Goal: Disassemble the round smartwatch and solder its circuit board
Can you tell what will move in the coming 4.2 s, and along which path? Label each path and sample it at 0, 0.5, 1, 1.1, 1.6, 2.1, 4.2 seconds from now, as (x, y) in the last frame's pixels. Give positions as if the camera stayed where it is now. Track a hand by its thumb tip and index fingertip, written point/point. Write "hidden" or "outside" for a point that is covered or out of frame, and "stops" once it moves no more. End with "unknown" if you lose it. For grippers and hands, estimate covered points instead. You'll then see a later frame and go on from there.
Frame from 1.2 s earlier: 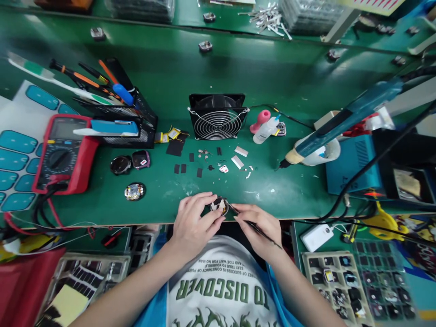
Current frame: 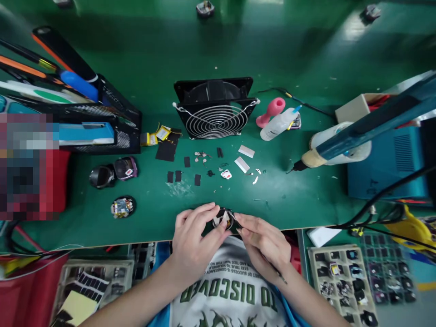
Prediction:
opened round smartwatch case: (223, 220) (224, 219) (223, 220) (223, 222) (224, 220) (224, 221) (234, 225)
black tweezers: (260, 251) (263, 243) (265, 243) (261, 247) (268, 249) (264, 246) (296, 251)
left hand: (226, 227)/(225, 227) (226, 226)/(226, 226) (226, 230)/(225, 230) (226, 231)/(225, 230) (225, 230)/(227, 225) (225, 229)/(227, 226) (166, 262)/(155, 291)
right hand: (242, 227)/(232, 223) (242, 229)/(240, 239) (238, 242)/(246, 250) (239, 249)/(247, 256) (247, 238)/(247, 241) (246, 234)/(244, 239) (274, 238)/(274, 242)

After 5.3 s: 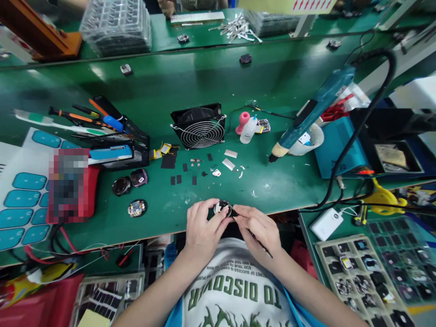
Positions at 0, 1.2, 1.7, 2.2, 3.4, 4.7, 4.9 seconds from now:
opened round smartwatch case: (222, 210) (221, 208) (220, 205) (221, 205) (220, 205) (217, 203) (216, 202)
black tweezers: (251, 234) (247, 239) (246, 228) (247, 234) (249, 225) (246, 218) (246, 212)
left hand: (227, 216)/(226, 210) (224, 210)/(222, 212) (221, 211)/(223, 210) (223, 211)/(223, 211) (222, 211)/(223, 210) (217, 211)/(218, 210) (217, 210)/(218, 211)
right hand: (239, 223)/(236, 230) (236, 223)/(231, 229) (234, 213)/(226, 207) (237, 218)/(228, 210) (235, 212)/(233, 220) (232, 207)/(227, 209) (231, 204)/(233, 214)

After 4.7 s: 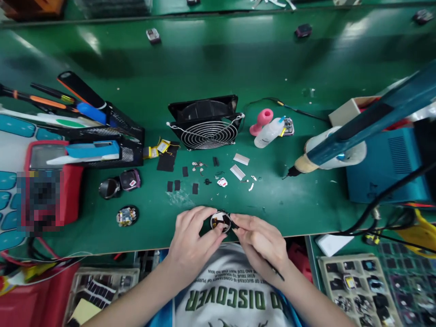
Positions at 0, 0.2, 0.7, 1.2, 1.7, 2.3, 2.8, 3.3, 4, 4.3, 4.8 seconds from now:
black tweezers: (256, 250) (257, 243) (251, 259) (254, 243) (253, 243) (254, 254) (248, 252) (253, 253) (256, 248) (255, 254) (254, 244)
right hand: (239, 230)/(233, 234) (238, 227)/(241, 245) (235, 232)/(226, 229) (236, 228)/(239, 247) (234, 229)/(230, 239) (237, 226)/(229, 224) (233, 229)/(224, 222) (232, 226)/(225, 221) (235, 235)/(225, 238) (235, 230)/(225, 225) (233, 232)/(224, 235)

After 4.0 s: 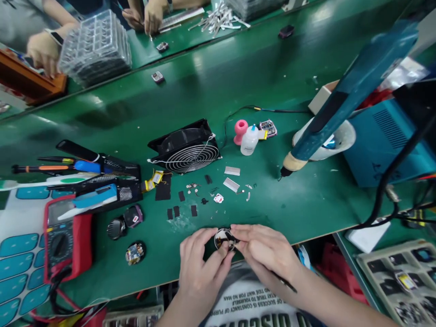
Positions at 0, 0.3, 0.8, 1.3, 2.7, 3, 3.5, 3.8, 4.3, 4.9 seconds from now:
black tweezers: (264, 264) (263, 272) (261, 260) (261, 269) (260, 260) (261, 273) (259, 284) (261, 283) (258, 264) (256, 257)
right hand: (239, 254)/(231, 259) (239, 249)/(227, 245) (238, 251)/(229, 256) (240, 245)/(230, 243) (238, 249)/(241, 261) (240, 250)/(236, 263) (242, 251)/(229, 246) (241, 251)/(230, 246) (234, 243)/(229, 251) (231, 238)/(222, 233)

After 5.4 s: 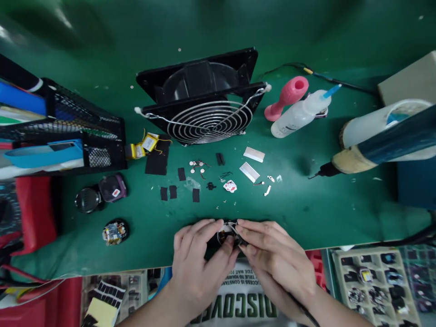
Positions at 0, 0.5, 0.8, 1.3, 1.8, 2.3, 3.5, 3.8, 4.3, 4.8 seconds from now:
opened round smartwatch case: (228, 233) (232, 236) (230, 236) (233, 240) (233, 240) (230, 241) (232, 243) stops
black tweezers: (278, 282) (284, 286) (292, 277) outside (316, 286) (285, 292) (278, 292) (274, 282) (286, 291) (277, 287)
left hand: (228, 242)/(232, 242) (232, 243)/(232, 244) (234, 245)/(233, 244) (222, 310)/(227, 315) (139, 290)/(130, 321) (231, 258)/(239, 244) (232, 249)/(237, 246) (232, 248)/(236, 247) stops
right hand: (246, 241)/(235, 233) (253, 247)/(245, 252) (256, 266)/(269, 285) outside (280, 270)/(288, 281) (257, 264)/(253, 284) (249, 259)/(240, 265) (248, 258)/(241, 268) (256, 261)/(256, 280) (250, 260)/(253, 277)

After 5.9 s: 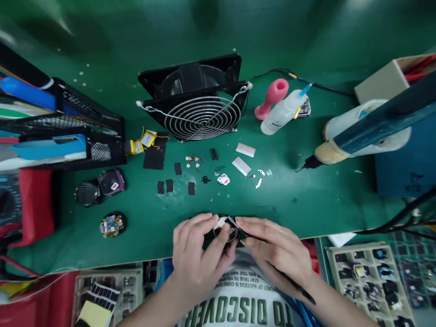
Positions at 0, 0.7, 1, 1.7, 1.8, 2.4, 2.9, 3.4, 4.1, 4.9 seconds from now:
black tweezers: (274, 264) (269, 250) (267, 242) (267, 239) (266, 242) (264, 247) (275, 257) (266, 268) (273, 269) (274, 260)
right hand: (248, 238)/(238, 227) (249, 246)/(240, 244) (250, 241)/(246, 248) (249, 241)/(240, 240) (251, 242)/(242, 243) (243, 245)/(238, 246) (251, 246)/(242, 251) (240, 242)/(235, 255) (244, 240)/(235, 232) (245, 241)/(242, 253)

